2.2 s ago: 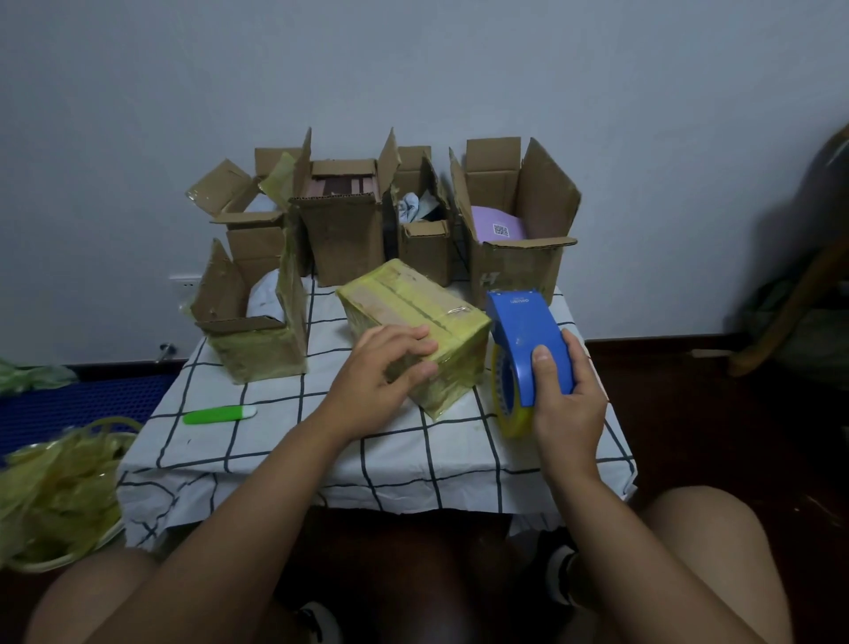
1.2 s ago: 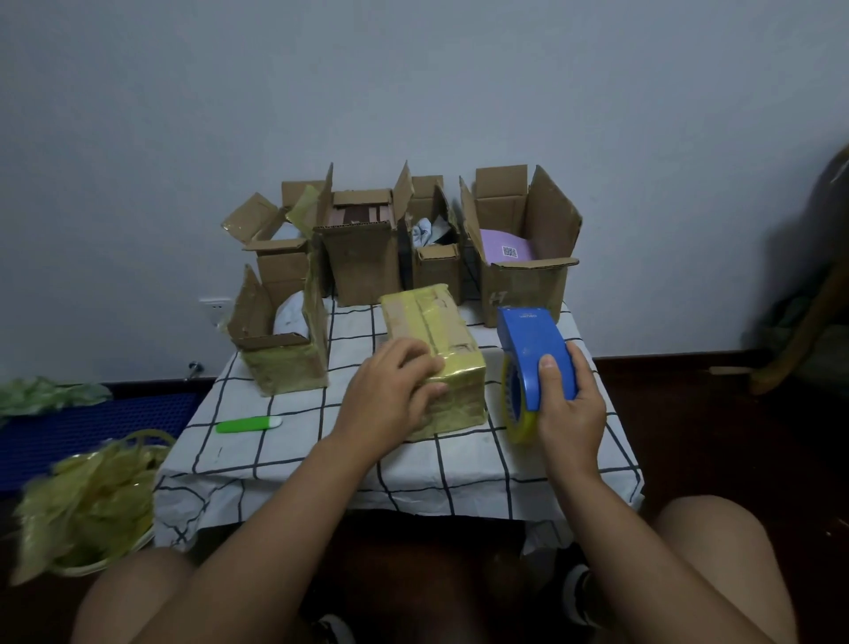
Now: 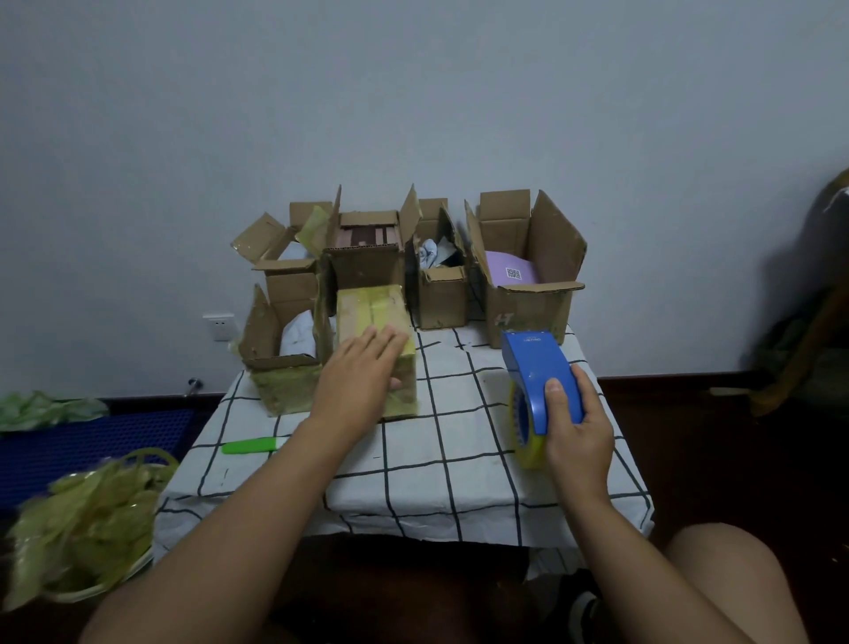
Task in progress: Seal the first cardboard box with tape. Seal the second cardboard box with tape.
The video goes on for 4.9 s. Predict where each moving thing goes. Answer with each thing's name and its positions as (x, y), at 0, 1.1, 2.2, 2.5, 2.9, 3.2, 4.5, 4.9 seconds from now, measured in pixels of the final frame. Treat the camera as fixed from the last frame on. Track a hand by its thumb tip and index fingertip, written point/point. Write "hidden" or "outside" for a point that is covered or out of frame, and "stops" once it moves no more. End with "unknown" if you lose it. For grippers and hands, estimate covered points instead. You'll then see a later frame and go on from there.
blue tape dispenser with yellow tape roll: (539, 396) (536, 395) (665, 326) (679, 356) (614, 338) (579, 324) (533, 346) (499, 352)
brown oblong cardboard box: (287, 352) (287, 352) (463, 344) (487, 434) (483, 422) (484, 423) (474, 433) (470, 436)
left hand: (400, 370)/(403, 321) (328, 374)/(274, 352) (431, 384)/(375, 347) (431, 460)/(419, 385) (432, 435)/(422, 360) (448, 406)/(419, 357) (457, 446)/(432, 383) (450, 441)/(432, 387)
right hand: (558, 382)/(573, 362) (554, 379)/(570, 360) (701, 300)/(719, 280) (715, 334)/(734, 315) (653, 318)/(669, 298) (618, 302)/(628, 282) (566, 311)/(554, 292) (523, 313)/(511, 295)

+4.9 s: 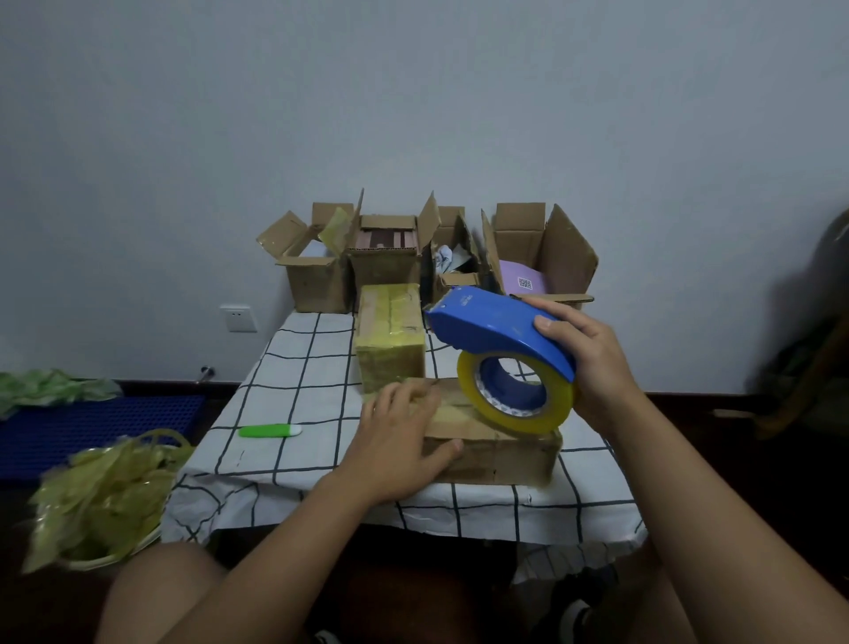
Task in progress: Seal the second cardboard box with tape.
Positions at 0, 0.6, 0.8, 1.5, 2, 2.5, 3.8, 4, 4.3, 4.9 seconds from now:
blue tape dispenser with yellow tape roll: (509, 356) (487, 366) (487, 366) (483, 368) (484, 368) (480, 373) (507, 342) (500, 340) (488, 356) (487, 351)
left hand: (459, 437)/(443, 386) (409, 343)/(425, 361) (405, 349)/(419, 354) (394, 347)/(405, 349) (395, 343)/(399, 349) (401, 365)/(405, 371) (373, 342)/(374, 349) (365, 339)/(368, 346) (361, 353)/(367, 357) (355, 355)/(359, 361)
right hand: (535, 321)/(524, 303) (511, 331)/(492, 310) (509, 332)/(491, 311) (504, 331)/(486, 310) (506, 332)/(485, 311) (500, 334)/(478, 312) (508, 292)/(487, 298) (501, 286)/(480, 294) (487, 314)/(463, 297) (485, 331)/(473, 303)

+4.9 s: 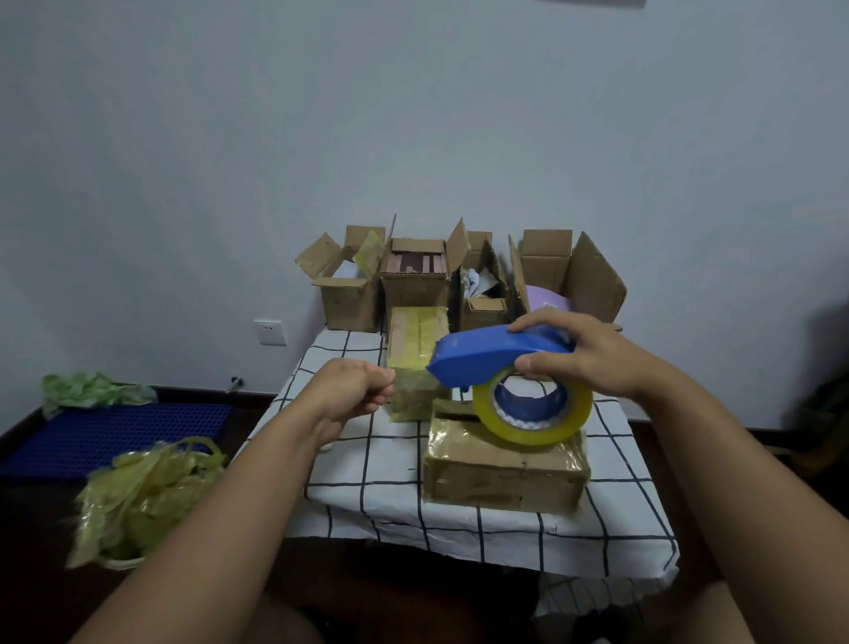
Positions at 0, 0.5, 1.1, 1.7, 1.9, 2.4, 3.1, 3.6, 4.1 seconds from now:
blue tape dispenser with yellow tape roll: (519, 380) (544, 379) (532, 400) (532, 407) (534, 407) (534, 408) (538, 412) (552, 412) (538, 404)
left hand: (389, 377)/(393, 383) (365, 379)/(368, 382) (376, 409)/(373, 414) (387, 436)/(378, 446) (394, 440)/(389, 456) (427, 451)/(420, 473) (452, 438)/(446, 421) (478, 453)/(471, 431) (455, 425)/(425, 392)
right hand: (517, 361)/(505, 333) (534, 364)/(523, 337) (513, 386)/(502, 363) (523, 387)/(508, 366) (524, 385)/(509, 366) (524, 384)/(511, 365) (524, 388)/(514, 367) (549, 393)/(534, 366) (531, 388)/(523, 359)

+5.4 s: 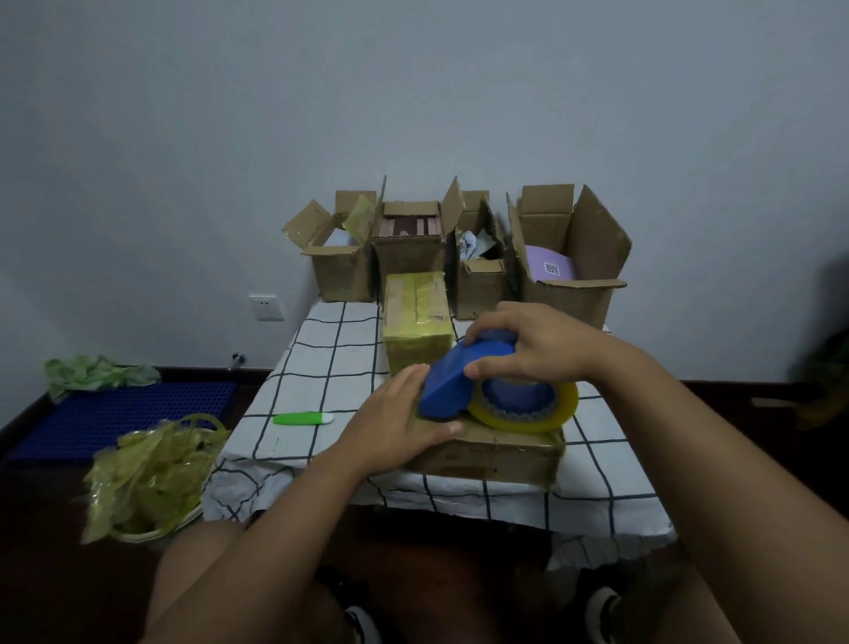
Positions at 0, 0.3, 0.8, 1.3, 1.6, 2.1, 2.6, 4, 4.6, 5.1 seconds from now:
blue tape dispenser with yellow tape roll: (500, 381) (552, 374) (550, 376) (542, 376) (538, 370) (473, 372) (484, 369) (500, 372) (566, 371) (575, 386)
brown oblong cardboard box: (480, 432) (479, 433) (479, 432) (476, 429) (475, 424) (424, 422) (428, 424) stops
left hand: (463, 424)/(440, 366) (457, 425)/(429, 361) (455, 436)/(432, 368) (452, 430)/(432, 388) (444, 430)/(416, 403) (413, 441)/(389, 378) (424, 439)/(396, 367) (431, 439)/(408, 371) (426, 432)/(404, 371) (429, 440)/(413, 381)
right hand: (467, 365)/(461, 344) (525, 357)/(513, 336) (521, 359)/(511, 336) (513, 361)/(503, 337) (506, 359)/(495, 333) (441, 358)/(432, 336) (456, 350)/(448, 331) (484, 361)/(465, 325) (523, 362)/(495, 329) (550, 377)/(519, 334)

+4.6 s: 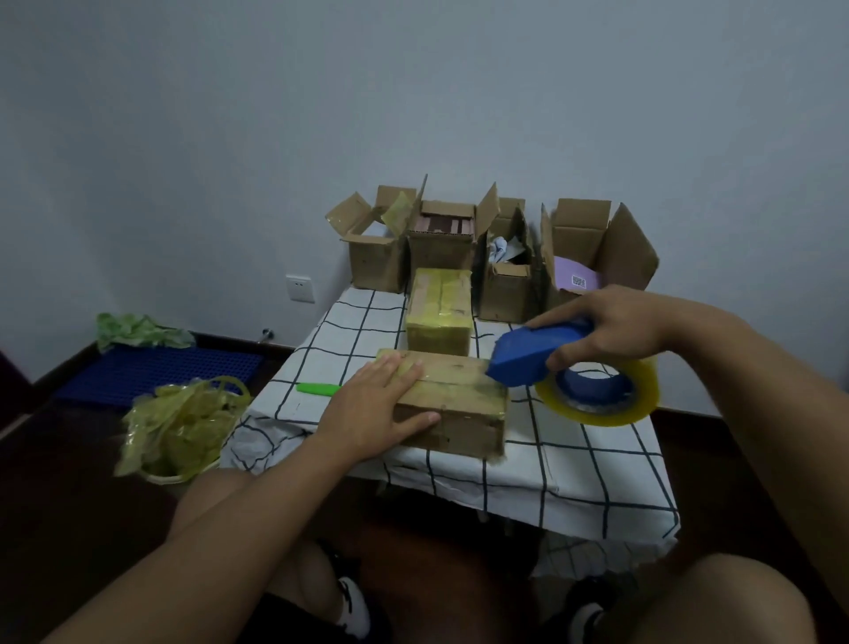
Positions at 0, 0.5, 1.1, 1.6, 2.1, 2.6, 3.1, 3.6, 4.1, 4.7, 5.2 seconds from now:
blue tape dispenser with yellow tape roll: (576, 370) (582, 386) (581, 402) (584, 415) (576, 419) (580, 417) (636, 439) (594, 435) (591, 417) (603, 399) (575, 391)
left hand: (436, 413)/(422, 356) (438, 419)/(429, 366) (441, 423)/(439, 372) (524, 432)/(492, 362) (524, 431)/(502, 368) (517, 431)/(513, 387) (521, 434)/(522, 383) (525, 438)/(525, 383) (527, 439)/(523, 387) (513, 446)/(516, 412) (524, 415)/(527, 366)
right hand: (536, 356)/(513, 325) (560, 374)/(535, 332) (563, 392)/(540, 347) (572, 407)/(551, 358) (568, 420)/(559, 365) (577, 422)/(568, 364) (631, 441)/(609, 383) (565, 422)/(541, 387) (555, 407)/(538, 383) (586, 375)/(604, 343) (569, 376)/(594, 344)

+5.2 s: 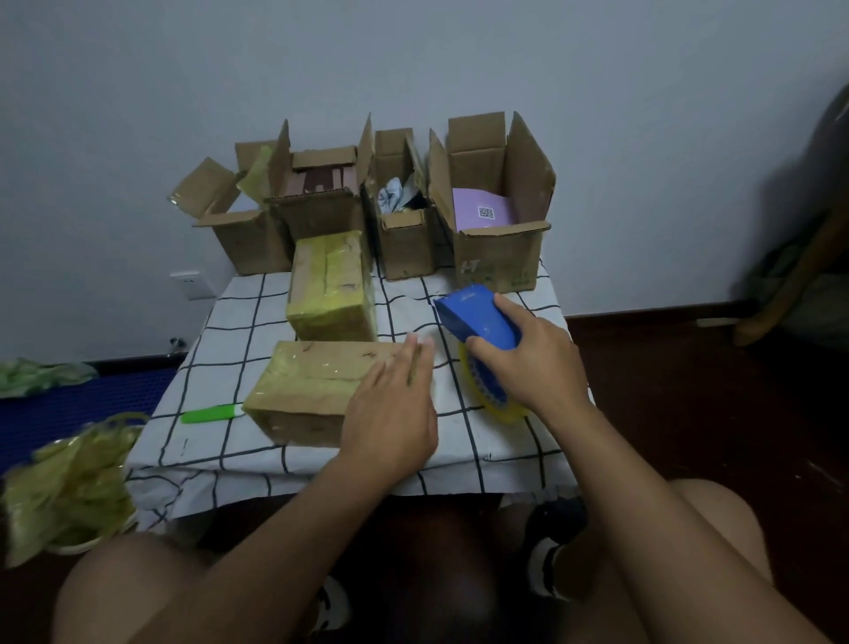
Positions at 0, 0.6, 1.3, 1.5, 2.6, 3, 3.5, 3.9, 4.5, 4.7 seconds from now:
blue tape dispenser with yellow tape roll: (487, 348) (486, 351) (536, 340) (544, 331) (539, 333) (530, 342) (547, 352) (519, 386) (495, 395) (496, 388)
brown oblong cardboard box: (334, 392) (333, 402) (436, 419) (433, 376) (429, 357) (427, 356) (438, 345) (427, 340) stops
left hand: (434, 391)/(429, 334) (416, 392)/(394, 352) (416, 492)/(473, 435) (413, 437)/(459, 393) (449, 402)/(440, 341) (452, 397)/(445, 349) (462, 393)/(441, 339) (427, 300)/(464, 352) (417, 358)/(432, 362) (420, 346)/(426, 361)
right hand: (476, 335)/(499, 289) (476, 333)/(501, 291) (526, 321)/(565, 277) (532, 319)/(577, 276) (532, 330)/(579, 286) (523, 336)/(564, 288) (551, 346)/(562, 287) (546, 388)/(524, 316) (516, 400)/(495, 324) (515, 397)/(492, 318)

